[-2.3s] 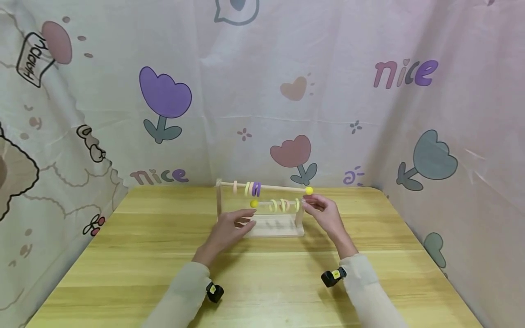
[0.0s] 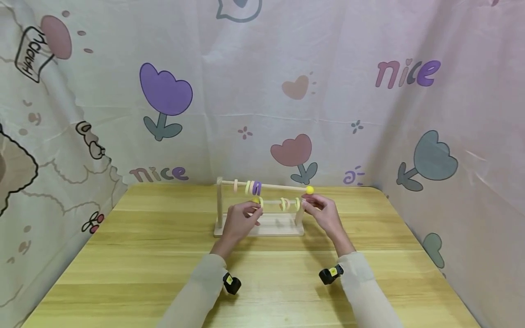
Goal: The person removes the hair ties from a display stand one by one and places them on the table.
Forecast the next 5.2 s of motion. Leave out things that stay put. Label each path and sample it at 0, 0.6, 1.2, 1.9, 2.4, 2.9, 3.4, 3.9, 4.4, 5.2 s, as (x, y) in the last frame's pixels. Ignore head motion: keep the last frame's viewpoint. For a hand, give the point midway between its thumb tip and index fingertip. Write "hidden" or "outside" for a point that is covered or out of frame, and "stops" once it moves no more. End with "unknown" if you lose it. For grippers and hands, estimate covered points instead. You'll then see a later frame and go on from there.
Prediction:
yellow hair tie: (261, 202) (257, 202) (255, 201) (253, 201) (250, 202) (249, 207) (240, 213) (229, 219) (217, 224) (198, 234)
left hand: (258, 211) (250, 211) (247, 209) (245, 207) (243, 209) (240, 214) (233, 221) (221, 228) (210, 234) (189, 243)

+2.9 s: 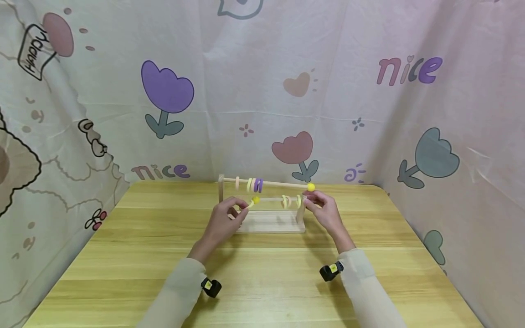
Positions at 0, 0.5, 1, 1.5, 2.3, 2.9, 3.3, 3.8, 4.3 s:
yellow hair tie: (250, 204) (241, 210) (230, 216) (219, 221) (200, 230) (190, 238) (185, 242) (183, 249) (182, 249)
left hand: (242, 211) (234, 218) (223, 225) (212, 231) (192, 240) (180, 247) (175, 250) (174, 257) (173, 260)

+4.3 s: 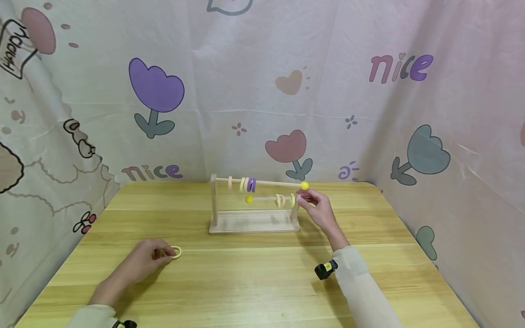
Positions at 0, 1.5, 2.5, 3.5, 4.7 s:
left hand: (166, 262) (181, 240) (217, 231) (237, 227) (260, 216)

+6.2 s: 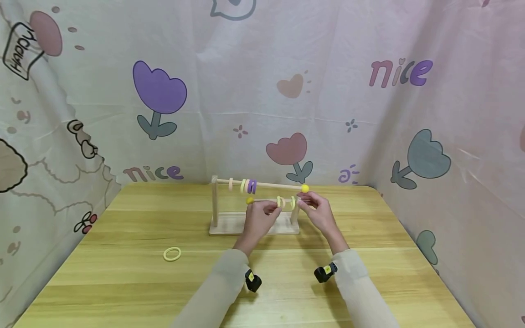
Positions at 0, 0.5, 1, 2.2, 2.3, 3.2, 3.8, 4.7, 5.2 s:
yellow hair tie: (279, 202) (273, 202) (268, 201) (251, 200) (250, 200) (245, 198) (237, 208) (223, 223) (212, 231)
left hand: (276, 208) (269, 207) (263, 206) (244, 205) (243, 204) (237, 202) (229, 214) (216, 233) (204, 240)

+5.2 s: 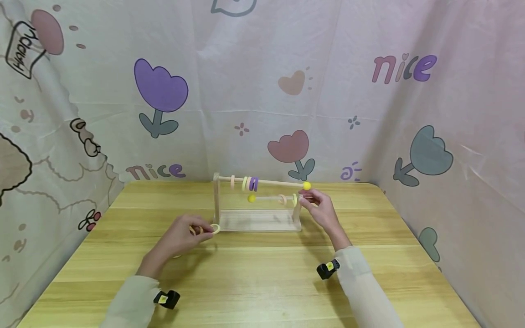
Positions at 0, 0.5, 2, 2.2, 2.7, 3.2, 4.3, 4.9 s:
yellow hair tie: (214, 229) (207, 232) (194, 245) (194, 246) (194, 248) hidden (191, 247) (191, 247)
left hand: (206, 237) (198, 241) (184, 255) (185, 258) (187, 255) (212, 241) (272, 210) (279, 212)

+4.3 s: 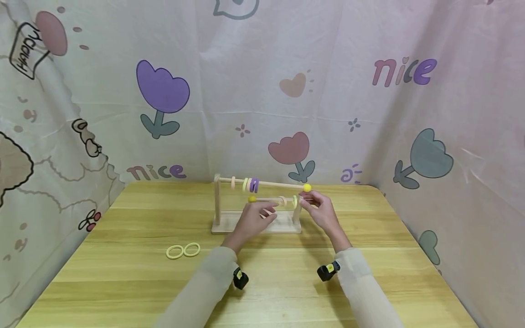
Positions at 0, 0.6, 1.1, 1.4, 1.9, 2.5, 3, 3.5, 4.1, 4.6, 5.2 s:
peach hair tie: (283, 201) (284, 202) (275, 202) (269, 202) (259, 201) (256, 202) (254, 201) (253, 201) (252, 200) stops
left hand: (273, 212) (279, 213) (269, 211) (263, 210) (253, 209) (249, 210) (246, 209) (245, 208) (243, 206) stops

